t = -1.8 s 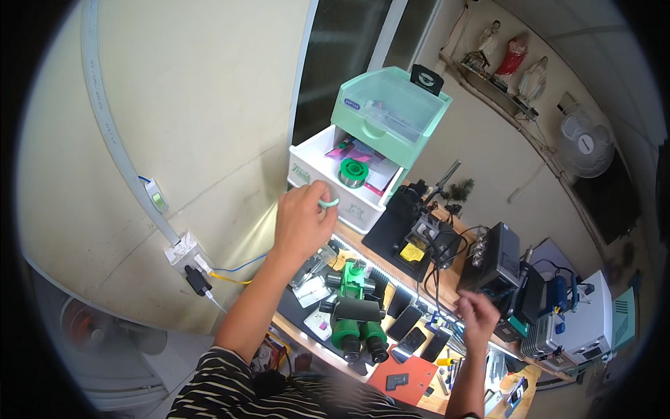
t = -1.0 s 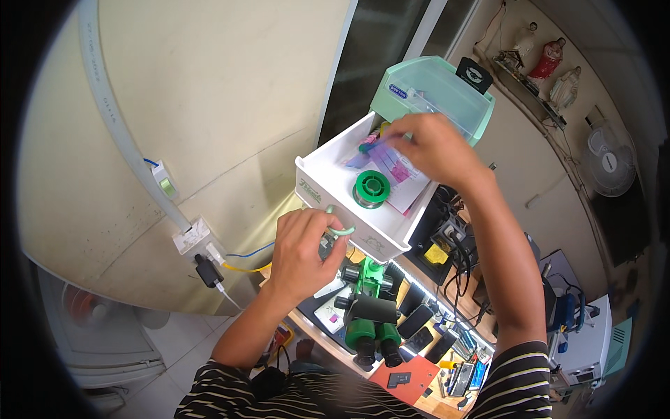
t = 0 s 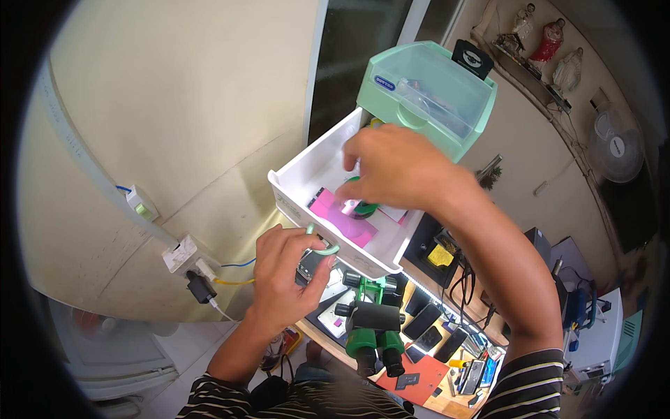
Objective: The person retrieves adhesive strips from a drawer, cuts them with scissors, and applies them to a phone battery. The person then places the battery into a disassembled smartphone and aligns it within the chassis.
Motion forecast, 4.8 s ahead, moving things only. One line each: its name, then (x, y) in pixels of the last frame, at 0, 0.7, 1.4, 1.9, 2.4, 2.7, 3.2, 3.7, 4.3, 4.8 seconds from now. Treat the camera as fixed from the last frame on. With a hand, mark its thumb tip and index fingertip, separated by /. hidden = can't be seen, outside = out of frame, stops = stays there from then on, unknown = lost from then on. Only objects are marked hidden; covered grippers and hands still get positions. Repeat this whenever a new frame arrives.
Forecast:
white plastic drawer with green handle: (341, 199) (346, 199) (346, 199) (346, 199) (394, 149) stops
white plastic drawer with green handle: hidden hidden hidden hidden (370, 223) (365, 206) (330, 238) (326, 236) (336, 235) (336, 235)
pink adhesive sheet with dark circle: (341, 216) (359, 164) (338, 198) (338, 198) hidden hidden hidden hidden hidden hidden
roll of beige masking tape: hidden hidden hidden hidden hidden hidden (328, 220) (328, 220) (339, 214) (387, 250)
clear bag of pink adhesive strips: hidden hidden hidden hidden hidden hidden hidden (325, 233) (324, 214) (324, 200)
left hand: (325, 259)/(318, 246) (324, 264)/(318, 245) (324, 266)/(320, 242) (333, 274)/(323, 241) (348, 189)/(350, 168) (353, 216)/(360, 202) (312, 266)/(314, 259) (324, 254)/(324, 245) (316, 239)/(316, 234) (319, 204)/(319, 202)
right hand: (353, 184)/(359, 162) (363, 154)/(384, 160) (366, 158)/(381, 163) (386, 177)/(395, 165) (430, 187)/(447, 196) (401, 247)/(415, 254) (378, 246)/(377, 237) (363, 243)/(362, 216) (351, 203)/(357, 199) (416, 238)/(415, 233)

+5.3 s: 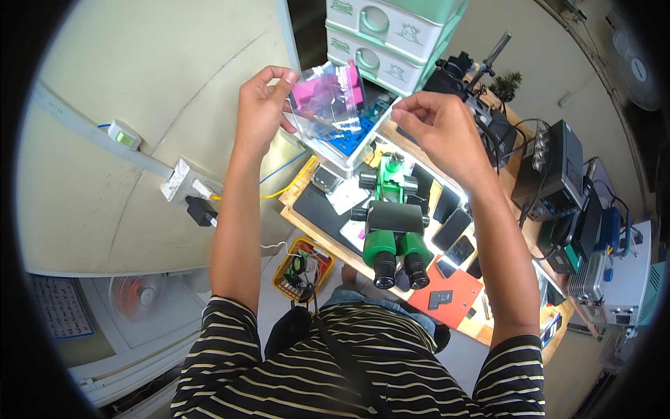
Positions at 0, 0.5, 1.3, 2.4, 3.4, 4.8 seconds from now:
white plastic drawer with green handle: (370, 60) (370, 60) (370, 60) hidden (371, 61) (346, 83)
white plastic drawer with green handle: (343, 131) (343, 131) (343, 131) (343, 131) (324, 116) hidden
roll of beige masking tape: hidden hidden (333, 99) (291, 56) hidden hidden
clear bag of pink adhesive strips: (327, 100) (325, 101) (342, 130) (299, 81) (322, 108) hidden
left hand: (296, 72)/(299, 79) (279, 70)/(291, 77) (348, 164)/(329, 144) (269, 34)/(272, 42) (353, 124)/(332, 121) (307, 92)/(336, 86)
right hand: (397, 113)/(401, 109) (362, 105)/(363, 93) (448, 124)/(445, 112) (366, 82)/(368, 79) (374, 99)/(382, 73) (364, 89)/(374, 64)

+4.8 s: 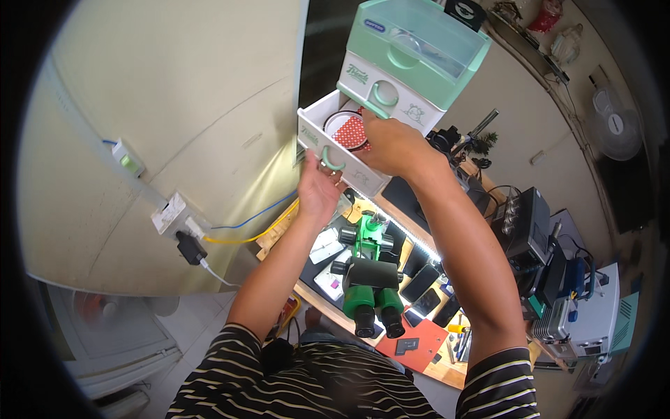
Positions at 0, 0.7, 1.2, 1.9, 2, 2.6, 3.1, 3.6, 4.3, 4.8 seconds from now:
white plastic drawer with green handle: (386, 94) (386, 94) (386, 94) (379, 106) (365, 118) (323, 148) (324, 150) (335, 157) stops
white plastic drawer with green handle: (343, 145) (321, 178) (333, 167) (394, 147) stops
pink adhesive sheet with dark circle: hidden hidden hidden hidden (295, 144) (295, 144) (295, 144) (309, 142) hidden hidden
blue and pink adhesive sheet with dark circle: hidden hidden hidden hidden hidden hidden hidden hidden (289, 109) (316, 112)
small blue adhesive strips with pink tab: hidden hidden hidden hidden hidden (343, 132) (353, 110) (365, 86) (371, 104) hidden
white printed paper: hidden hidden hidden hidden hidden (367, 102) (373, 79) (359, 88) (356, 115) (416, 163)
red dotted sticker sheet: (352, 132) (323, 131) (353, 151) hidden hidden hidden hidden hidden hidden hidden
thin black ring: (343, 128) (317, 133) (316, 173) hidden hidden hidden hidden hidden hidden hidden
left hand: (306, 147)/(331, 143) (270, 200)/(296, 187) (315, 208)/(273, 180) (394, 136)/(365, 116) (384, 155)/(348, 135) (330, 219)/(293, 202) (319, 213)/(289, 200) (317, 158)/(298, 129) (274, 86)/(285, 47) (303, 99)/(306, 50)
right hand: (361, 155)/(373, 131) (360, 137)/(358, 130) (397, 106)/(401, 94) (456, 91)/(453, 96) (454, 94)/(453, 93) (381, 181)/(378, 136) (402, 97)/(397, 82) (389, 117)/(398, 100) (377, 135)/(391, 111) (361, 103)/(357, 101)

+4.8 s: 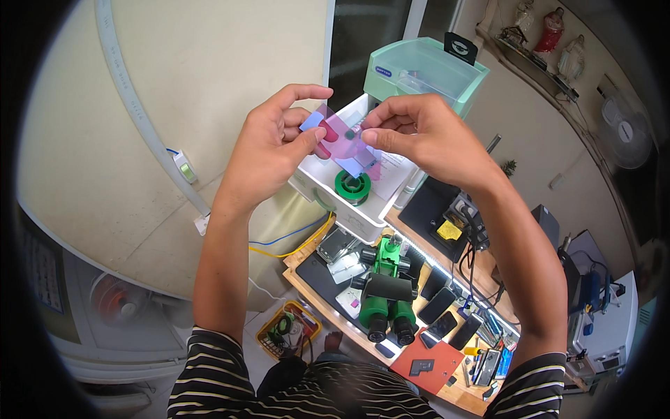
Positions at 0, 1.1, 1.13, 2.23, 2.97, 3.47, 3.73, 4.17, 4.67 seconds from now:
white plastic drawer with green handle: (353, 178) (353, 178) (353, 178) (353, 178) (353, 178) (353, 178) (353, 178) (353, 178) (399, 142)
blue and pink adhesive sheet with dark circle: (337, 141) (420, 107) (417, 108) (384, 132) (398, 127) (448, 145) (472, 155) (426, 103) (474, 215)
left hand: (327, 132)/(329, 95) (336, 213)/(331, 209) (336, 214)/(330, 210) (353, 225)/(349, 220) (364, 217)/(360, 214) (375, 162)/(370, 155) (376, 162)/(366, 157) (363, 177)/(354, 169) (389, 155)/(377, 127)
right hand: (369, 135)/(368, 133) (450, 114)/(448, 119) (448, 115)/(445, 120) (412, 130)/(411, 136) (431, 128)/(427, 133) (510, 163)/(494, 160) (503, 133)/(494, 141) (456, 113)/(451, 116) (495, 240)/(487, 232)

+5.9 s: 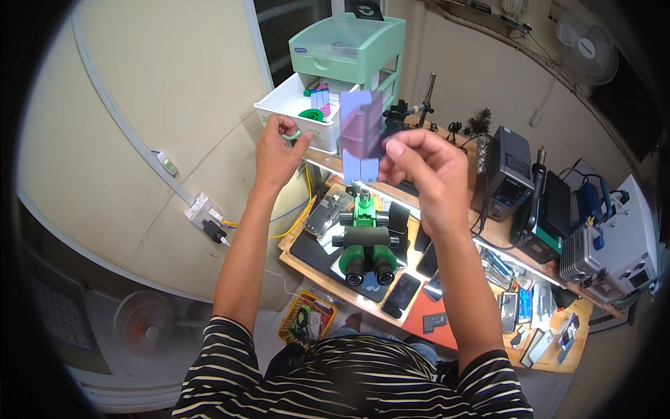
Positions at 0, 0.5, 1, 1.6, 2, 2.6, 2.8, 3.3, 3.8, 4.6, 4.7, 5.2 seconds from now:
white plastic drawer with green handle: (304, 113) (287, 99) (310, 98) (301, 111) hidden hidden hidden hidden hidden hidden hidden (328, 92)
blue and pink adhesive sheet with dark circle: (362, 136) (362, 188) (452, 201) hidden hidden hidden hidden hidden hidden hidden hidden hidden
left hand: (308, 136)/(290, 128) (271, 114)/(265, 108) (307, 107)/(294, 102) (301, 117)/(279, 110) (310, 87)/(297, 77) (302, 299)/(302, 297) (321, 315)/(321, 311) (351, 353)/(350, 345) (363, 361)/(359, 342) (429, 360)/(418, 353) (435, 370)/(428, 361) (330, 140)/(327, 128)
right hand: (391, 152)/(386, 153) (397, 203)/(393, 203) (473, 212)/(466, 212) (362, 78)/(363, 83) (411, 305)/(407, 307) (387, 216)/(409, 207) (395, 217)/(413, 208) (382, 215)/(394, 210) (430, 293)/(433, 283) (431, 324)/(427, 323) (430, 320)/(426, 320) (422, 275)/(419, 276)

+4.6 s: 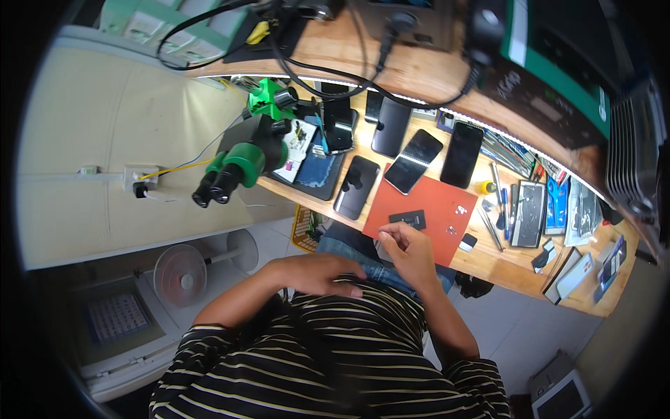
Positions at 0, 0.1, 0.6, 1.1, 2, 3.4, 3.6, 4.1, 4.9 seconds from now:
white plastic drawer with green handle: hidden hidden (146, 29) (146, 29) (146, 29) (112, 100) (105, 99) hidden hidden
white plastic drawer with green handle: (121, 59) (121, 59) (121, 59) (171, 43) (153, 59) hidden hidden hidden hidden
small blue adhesive strips with pink tab: hidden hidden hidden hidden hidden (152, 51) (126, 53) (71, 83) (388, 281)
left hand: (360, 297)/(362, 278) (325, 326)/(343, 302) (147, 72)/(145, 63) (200, 52)/(197, 43) (186, 63)/(172, 52) (137, 123)/(128, 121) (130, 125)/(117, 119) (154, 40)/(149, 28) (387, 287)/(391, 278)
right hand: (381, 234)/(380, 233) (379, 229)/(378, 228) (335, 166)/(338, 167) (282, 146)/(286, 147) (109, 28)/(119, 21) (147, 39)/(146, 40) (125, 31)/(128, 25) (79, 101)/(85, 93) (407, 297)/(409, 290)

